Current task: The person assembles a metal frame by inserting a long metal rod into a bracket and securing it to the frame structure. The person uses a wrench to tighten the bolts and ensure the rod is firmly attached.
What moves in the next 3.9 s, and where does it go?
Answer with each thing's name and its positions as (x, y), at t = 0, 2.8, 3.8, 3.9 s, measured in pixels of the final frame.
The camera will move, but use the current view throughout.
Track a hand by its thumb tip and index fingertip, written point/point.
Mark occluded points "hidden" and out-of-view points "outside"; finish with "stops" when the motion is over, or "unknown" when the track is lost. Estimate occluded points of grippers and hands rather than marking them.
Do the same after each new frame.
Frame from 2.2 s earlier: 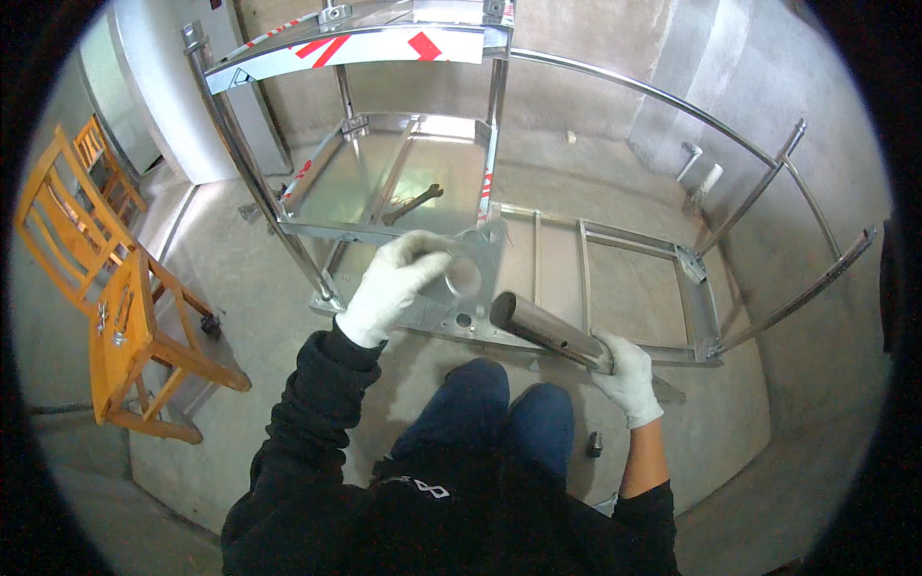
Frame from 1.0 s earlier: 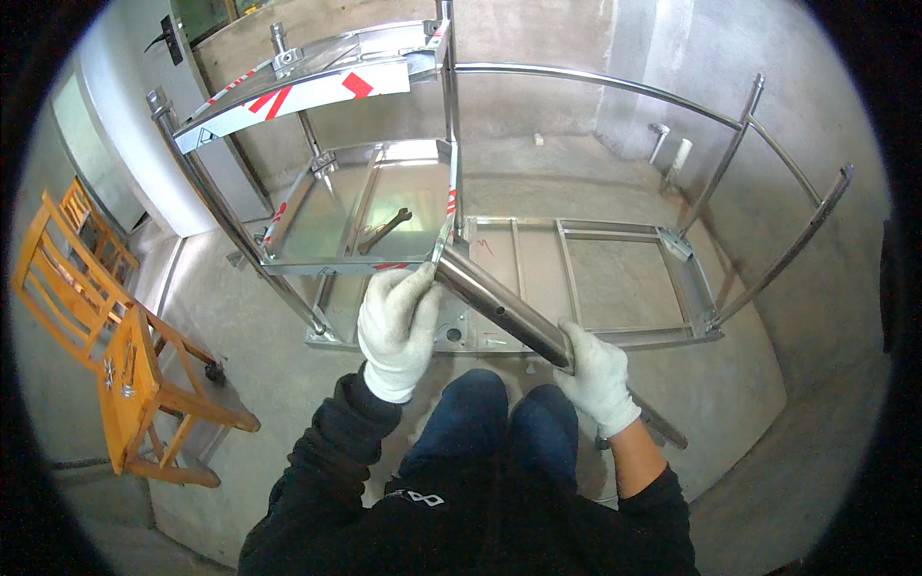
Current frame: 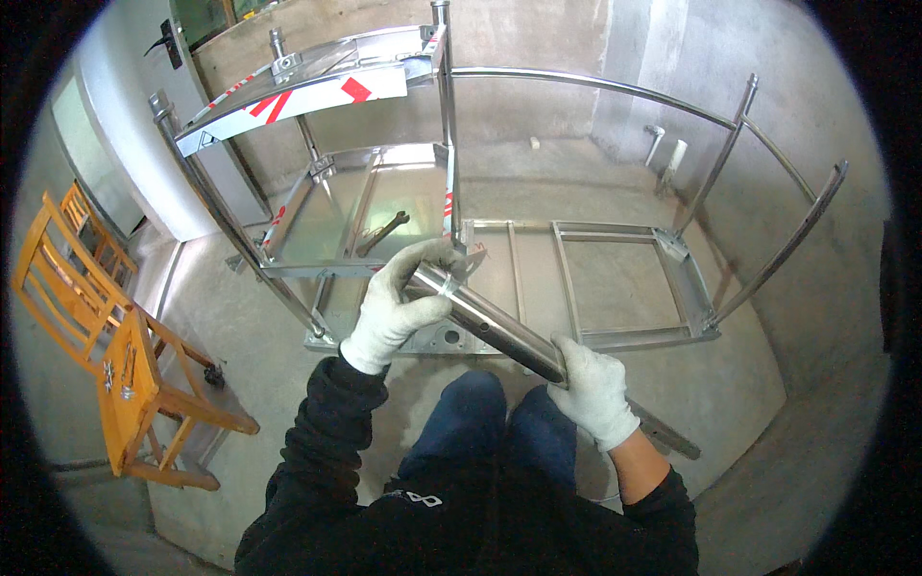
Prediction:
long shiny metal rod: (555, 361) (659, 220) (516, 195) (510, 193)
triangular metal bracket plate: (455, 279) (504, 336) (459, 345) (459, 345)
left hand: (448, 306)/(437, 241) (508, 347)/(493, 313) (445, 333)/(444, 338) (447, 331)/(446, 334)
right hand: (555, 385)/(557, 344) (780, 92)/(766, 81) (508, 154)/(522, 125) (502, 156)/(515, 126)

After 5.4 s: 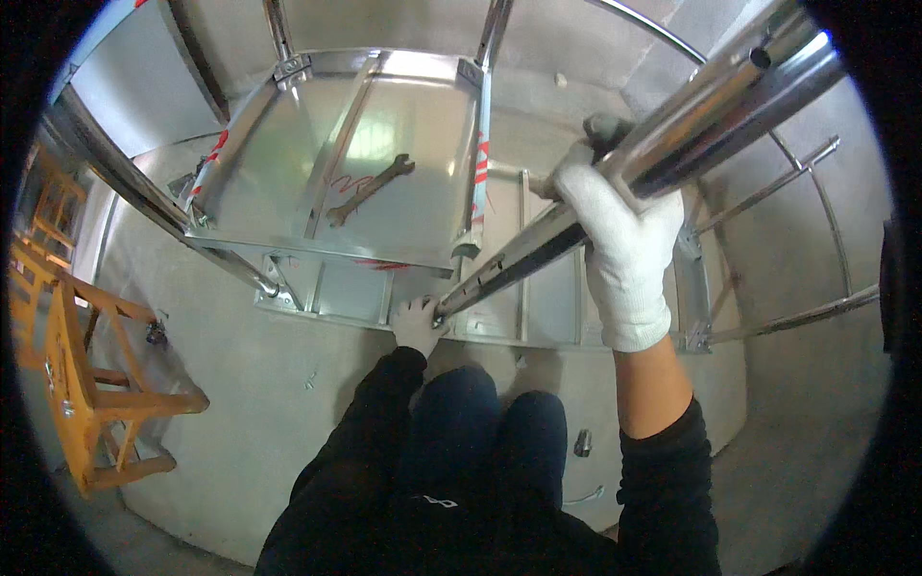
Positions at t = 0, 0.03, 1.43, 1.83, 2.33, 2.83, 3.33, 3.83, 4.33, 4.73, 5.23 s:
long shiny metal rod: (641, 166) (641, 162) (563, 129) (537, 132) (440, 147) (385, 255) stops
left hand: (445, 330)/(437, 302) (445, 329)/(437, 301) (439, 336)/(433, 305) (435, 339)/(433, 306) (433, 337)/(416, 319) (419, 332)/(412, 316) (422, 334)/(423, 305) (418, 331)/(424, 301) (427, 316)/(431, 313) (414, 310)/(422, 316) (420, 310)/(422, 314)
right hand: (556, 171)/(588, 135) (556, 174)/(582, 138) (472, 174)/(484, 135) (459, 155)/(493, 111) (422, 186)/(477, 141) (491, 265)/(496, 229) (448, 327)/(446, 294) (448, 327)/(447, 289) (450, 333)/(445, 298) (444, 328)/(437, 299) (445, 327)/(438, 295)

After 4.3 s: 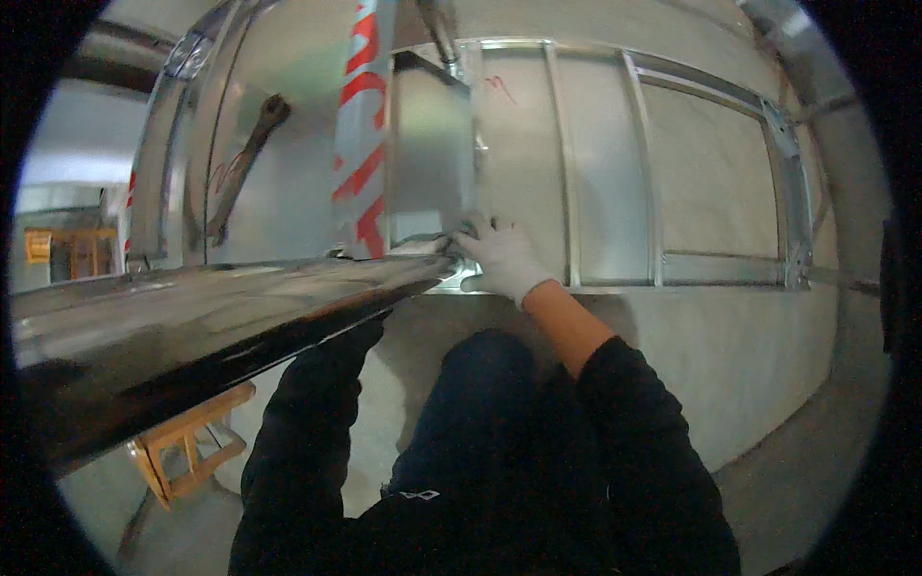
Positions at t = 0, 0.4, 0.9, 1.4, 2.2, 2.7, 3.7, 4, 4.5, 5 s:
small metal bolt: (320, 370) (320, 370) (320, 370) (320, 370) (295, 360) (283, 355) (480, 318) (482, 288) (471, 230) (463, 227)
left hand: (449, 259)/(457, 251) (434, 253)/(447, 256) (443, 250)/(450, 253) (441, 252)/(432, 237) (263, 365)/(253, 355) (296, 344)/(290, 332) (474, 322)/(468, 298) (476, 301)/(475, 273) (427, 268)/(426, 253) (447, 242)/(446, 232)
right hand: (478, 280)/(465, 234) (469, 275)/(455, 238) (473, 271)/(457, 231) (596, 310)/(596, 298) (637, 337)/(637, 326) (651, 361)/(651, 354) (484, 321)/(487, 316) (485, 288)/(480, 287) (474, 229)/(475, 225) (462, 229)/(467, 223)

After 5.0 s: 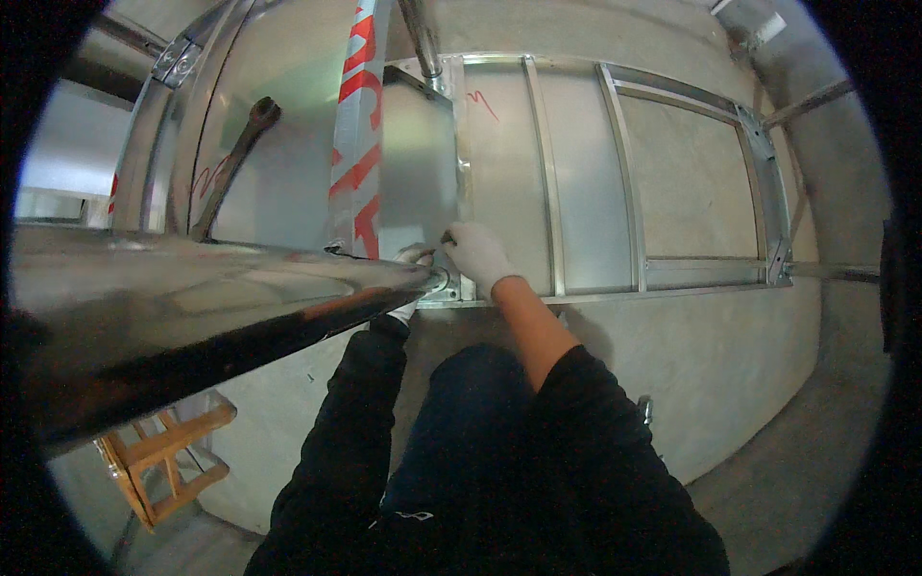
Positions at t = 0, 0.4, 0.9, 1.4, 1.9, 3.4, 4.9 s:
left hand: (428, 259)/(427, 249) (425, 264)/(426, 251) (438, 298)/(430, 272) (441, 301)/(430, 254) (443, 293)/(440, 256) (442, 281)/(446, 259) (442, 281)/(440, 256)

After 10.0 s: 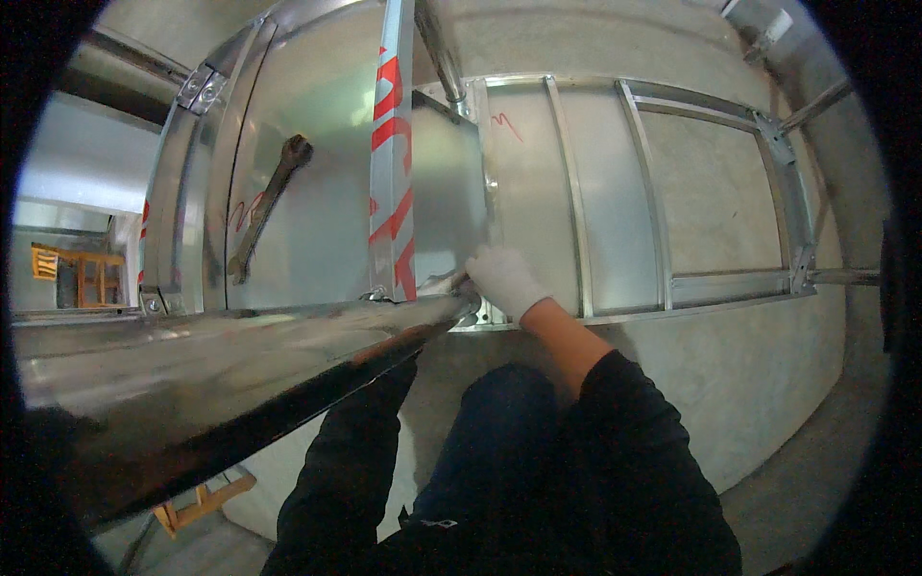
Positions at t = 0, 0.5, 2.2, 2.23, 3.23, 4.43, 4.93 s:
left hand: (478, 304)/(474, 277) (483, 303)/(474, 280) (480, 306)/(477, 282) (480, 306)/(477, 282) (350, 396)/(343, 388) (477, 336)/(455, 304) (486, 318)/(468, 277)
right hand: (470, 284)/(479, 272) (475, 278)/(481, 272) (475, 274)/(478, 269) (474, 275)/(478, 268) (615, 342)/(613, 343) (506, 321)/(510, 309) (499, 310)/(498, 295)

